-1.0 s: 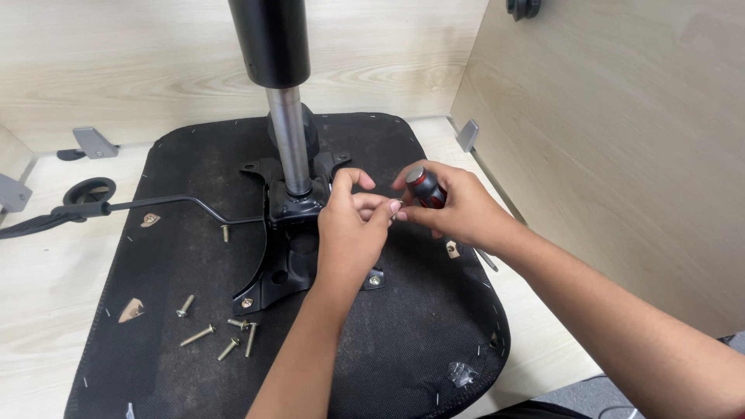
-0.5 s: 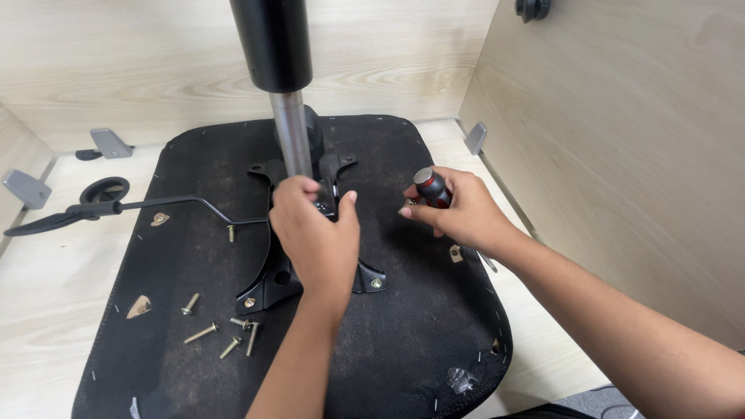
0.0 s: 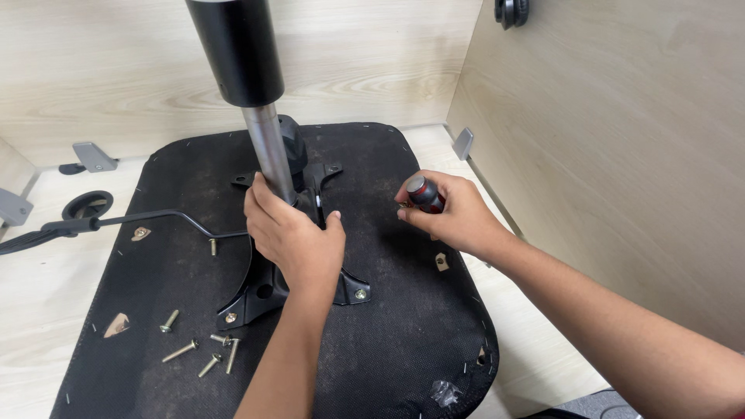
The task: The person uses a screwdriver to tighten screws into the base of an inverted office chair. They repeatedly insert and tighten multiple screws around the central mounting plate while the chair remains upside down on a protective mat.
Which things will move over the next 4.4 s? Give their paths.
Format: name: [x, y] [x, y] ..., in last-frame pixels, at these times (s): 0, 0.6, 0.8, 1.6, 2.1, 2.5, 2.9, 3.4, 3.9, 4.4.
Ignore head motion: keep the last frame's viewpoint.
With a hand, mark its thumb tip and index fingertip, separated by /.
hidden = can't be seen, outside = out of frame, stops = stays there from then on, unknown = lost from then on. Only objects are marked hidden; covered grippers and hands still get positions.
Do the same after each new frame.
red and black screwdriver: [433, 203] [423, 196] [416, 191] [409, 175] [437, 178] [437, 188] [440, 199] [458, 222] [459, 214] [458, 209]
black office chair seat with gas lift: [287, 227] [296, 225] [296, 225] [296, 225] [296, 225] [296, 225] [296, 225] [302, 229] [304, 233] [309, 246]
brass-colored screw: [403, 206] [392, 203] [385, 205] [378, 193] [392, 158] [393, 172] [391, 181] [406, 202] [408, 200] [409, 196]
left hand: [333, 217]/[253, 177] [379, 214]/[380, 194] [388, 223]/[386, 211] [381, 226]/[364, 198] [387, 223]/[360, 193] [349, 208]/[335, 188] [355, 244]/[267, 192] [347, 252]/[274, 190] [348, 262]/[279, 190] [341, 290]/[281, 203]
right hand: [400, 216]/[400, 205] [391, 208]/[392, 199] [391, 207]/[388, 200] [382, 193]/[384, 189] [397, 155]/[395, 154] [392, 165]/[393, 168] [392, 174]/[394, 176] [407, 193]/[408, 195] stops

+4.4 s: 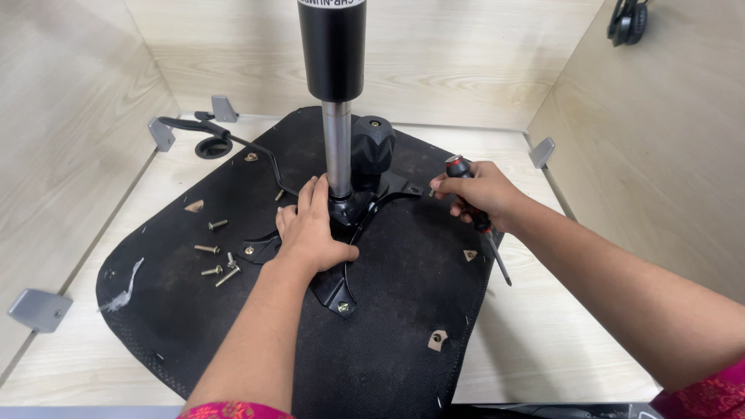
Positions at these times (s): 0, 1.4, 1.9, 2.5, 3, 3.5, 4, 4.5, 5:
red and black screwdriver: [478, 218] [470, 206] [439, 176] [473, 196] [480, 163] [474, 123] [465, 129] [461, 128] [447, 131]
left hand: [352, 259]/[323, 173] [421, 222]/[409, 197] [422, 211]/[410, 181] [427, 231]/[412, 198] [422, 236]/[407, 204] [429, 233]/[410, 201] [429, 230]/[411, 202] [419, 225]/[408, 197] [424, 205]/[412, 178]
right hand: [435, 186]/[437, 189] [418, 188]/[421, 191] [415, 190]/[428, 193] [440, 165]/[451, 150] [471, 114]/[478, 104] [489, 87]/[506, 69] [471, 102]/[486, 81] [464, 102]/[476, 81] [446, 109]/[455, 79]

